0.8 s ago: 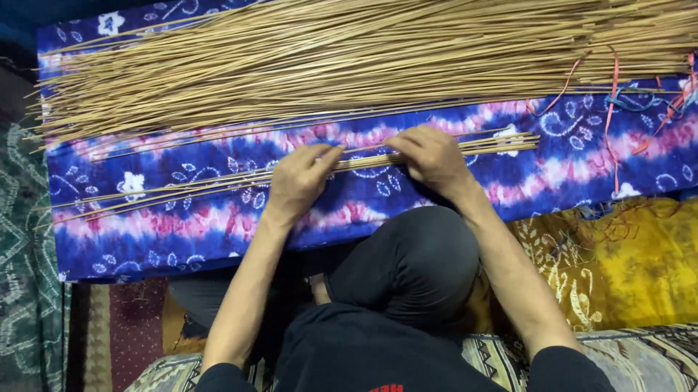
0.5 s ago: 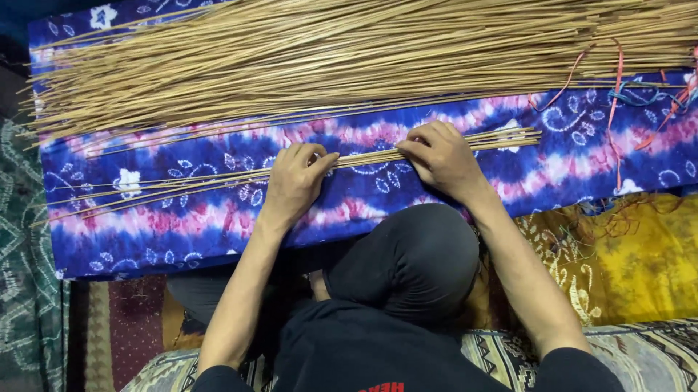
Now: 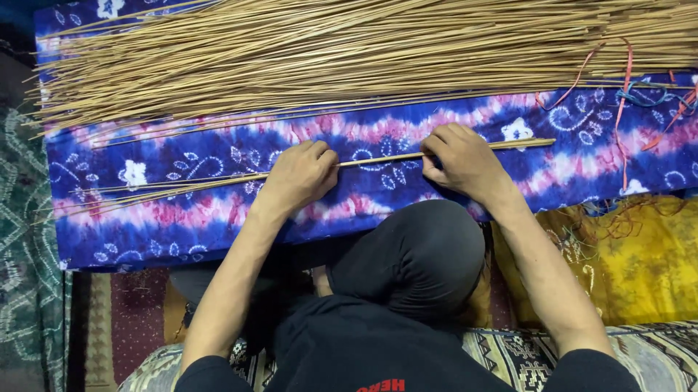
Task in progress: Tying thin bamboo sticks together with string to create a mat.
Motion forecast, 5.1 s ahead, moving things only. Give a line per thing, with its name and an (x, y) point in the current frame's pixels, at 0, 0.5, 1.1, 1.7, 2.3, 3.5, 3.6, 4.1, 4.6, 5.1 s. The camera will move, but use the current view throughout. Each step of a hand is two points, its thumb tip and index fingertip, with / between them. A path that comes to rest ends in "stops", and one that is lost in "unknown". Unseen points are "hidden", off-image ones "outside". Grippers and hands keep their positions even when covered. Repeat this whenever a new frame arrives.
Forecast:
small bundle of thin bamboo sticks: (351, 163) (353, 153) (314, 160) (302, 167) (333, 158) (334, 153) stops
single thin bamboo stick: hidden hidden hidden hidden hidden hidden hidden (328, 108) (324, 104) (331, 123)
left hand: (336, 164)/(327, 163) (336, 158)/(333, 151) (344, 161)/(333, 161) (348, 163)/(337, 165) (335, 158)/(325, 160) (320, 152)/(326, 150) (319, 151)/(325, 152) (320, 130)/(319, 121) (310, 111)/(314, 104) (320, 125)/(326, 118)
right hand: (423, 152)/(428, 147) (421, 144)/(415, 140) (548, 99)/(462, 78) (503, 93)/(470, 89) (400, 157)/(393, 150) (400, 146)/(396, 141) (399, 146)/(395, 141) (385, 118)/(384, 109) (385, 105)/(378, 103) (370, 118)/(355, 118)

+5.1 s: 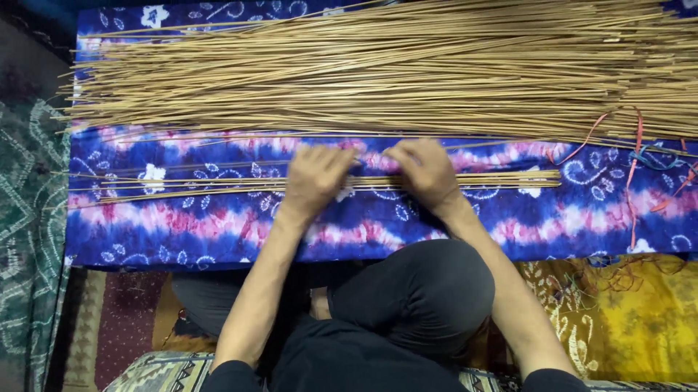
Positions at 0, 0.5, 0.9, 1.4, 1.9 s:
right hand: (400, 154)/(385, 153) (396, 160)/(386, 156) (403, 159)/(400, 155) (400, 160)/(394, 157) (405, 153)/(401, 152)

